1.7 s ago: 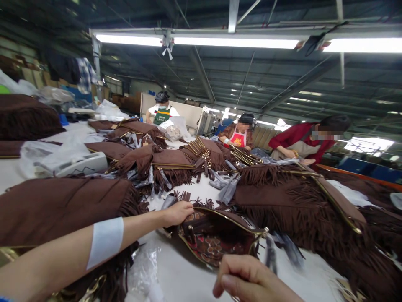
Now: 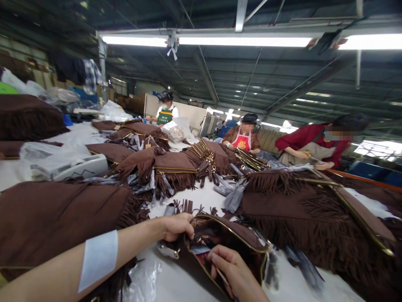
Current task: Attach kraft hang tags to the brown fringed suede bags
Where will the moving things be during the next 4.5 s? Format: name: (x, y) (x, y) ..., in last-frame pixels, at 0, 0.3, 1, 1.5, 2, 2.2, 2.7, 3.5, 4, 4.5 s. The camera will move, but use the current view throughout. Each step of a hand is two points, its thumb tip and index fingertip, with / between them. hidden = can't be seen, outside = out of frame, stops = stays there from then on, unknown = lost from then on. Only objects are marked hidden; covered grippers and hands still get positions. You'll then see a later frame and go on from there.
brown fringed suede bag: (223, 250) (226, 249) (229, 251) (233, 254) (235, 254) (240, 260) (238, 262) stops
plastic-wrapped strap with gold clasp: hidden hidden (227, 291) (226, 293) (227, 294) (230, 289) (228, 282) (224, 282) stops
left hand: (191, 239)/(199, 231) (192, 241)/(200, 233) (197, 245)/(203, 220) (201, 237)/(203, 243) (201, 239)/(197, 243) (206, 248)/(209, 258) (211, 246)/(209, 238) (216, 249)/(212, 249) stops
right hand: (210, 255)/(210, 266) (199, 248)/(201, 258) (202, 244)/(203, 257) (202, 246)/(203, 259) (210, 245)/(212, 254) (223, 237)/(220, 242) (225, 244)/(223, 235) (221, 239)/(223, 233) (220, 240)/(221, 237) (217, 241)/(221, 234)

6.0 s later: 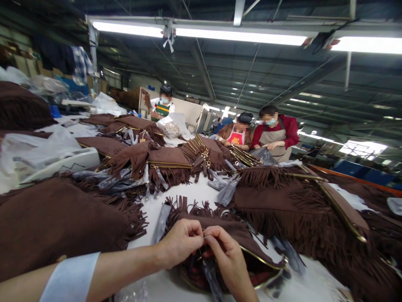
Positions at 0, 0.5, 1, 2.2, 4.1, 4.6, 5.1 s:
brown fringed suede bag: (226, 252) (220, 247) (220, 256) (212, 249) hidden (216, 250) (202, 270)
plastic-wrapped strap with gold clasp: (212, 280) (215, 288) outside hidden hidden hidden hidden
kraft hang tag with string: hidden hidden hidden hidden hidden outside (328, 277)
left hand: (203, 243)/(199, 245) (197, 258)/(207, 227) (196, 235)/(202, 244) (180, 247)/(187, 251) unknown
right hand: (206, 237)/(204, 242) (219, 270)/(222, 268) outside/(244, 280) outside/(271, 296) outside outside (325, 274)/(310, 267)

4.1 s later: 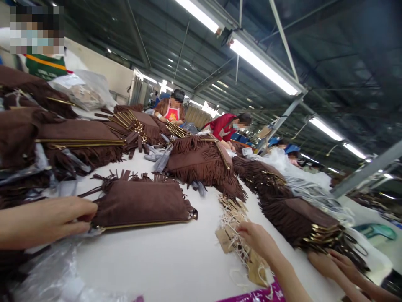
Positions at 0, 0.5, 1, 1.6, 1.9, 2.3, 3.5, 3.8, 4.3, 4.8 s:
brown fringed suede bag: hidden (145, 203) (123, 214) (123, 214) (123, 214) (116, 203) (129, 203) (129, 201) (133, 202) (134, 202)
kraft hang tag with string: hidden (227, 224) (205, 187) (138, 218) (120, 229) (118, 223) hidden hidden hidden (145, 215)
right hand: (241, 231)/(236, 235) (224, 224)/(227, 226) (202, 185)/(200, 187) (163, 192)/(167, 183) (108, 200)/(109, 201) (99, 207)/(104, 217) (107, 237)/(112, 245) (107, 218)/(112, 228) (110, 213)/(107, 219) (103, 214)/(105, 222)

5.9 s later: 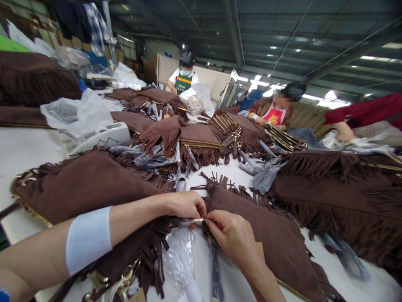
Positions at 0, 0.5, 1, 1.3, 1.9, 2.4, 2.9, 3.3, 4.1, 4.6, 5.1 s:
brown fringed suede bag: (264, 237) (265, 236) (264, 236) (259, 233) (257, 229) (255, 228) (260, 227) (258, 227) (256, 228) stops
kraft hang tag with string: (259, 251) (259, 251) (259, 251) (259, 251) (259, 250) (239, 247) (219, 243) (221, 245) (219, 247) (221, 251) (221, 253)
left hand: (195, 223)/(204, 227) (197, 219)/(199, 224) (193, 222)/(199, 229) (194, 226)/(200, 231) (195, 227)/(200, 233) (198, 201)/(201, 206) (206, 190)/(212, 192) (203, 206)/(212, 209) (201, 202)/(203, 205) stops
right hand: (210, 221)/(207, 226) (208, 222)/(203, 224) (210, 222)/(207, 228) (208, 224)/(203, 230) (209, 226)/(205, 234) (225, 231)/(215, 217) (207, 208)/(204, 216) (207, 207)/(205, 218) (212, 206)/(209, 218) (210, 209)/(207, 217) (207, 208)/(203, 216)

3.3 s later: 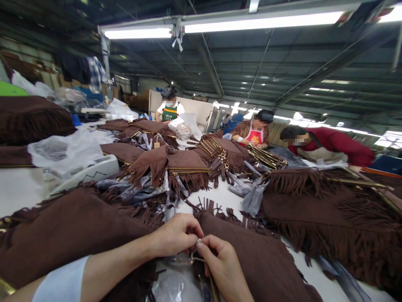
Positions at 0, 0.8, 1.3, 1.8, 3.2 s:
kraft hang tag with string: (214, 289) (213, 292) (214, 299) (214, 301) (211, 228)
left hand: (192, 242)/(202, 244) (190, 237)/(194, 240) (190, 240)/(192, 243) (189, 239)/(192, 243) (195, 225)/(193, 220)
right hand: (197, 242)/(196, 256) (202, 241)/(200, 255) (200, 244)/(197, 254) (197, 244)/(193, 253) (212, 234)/(212, 235)

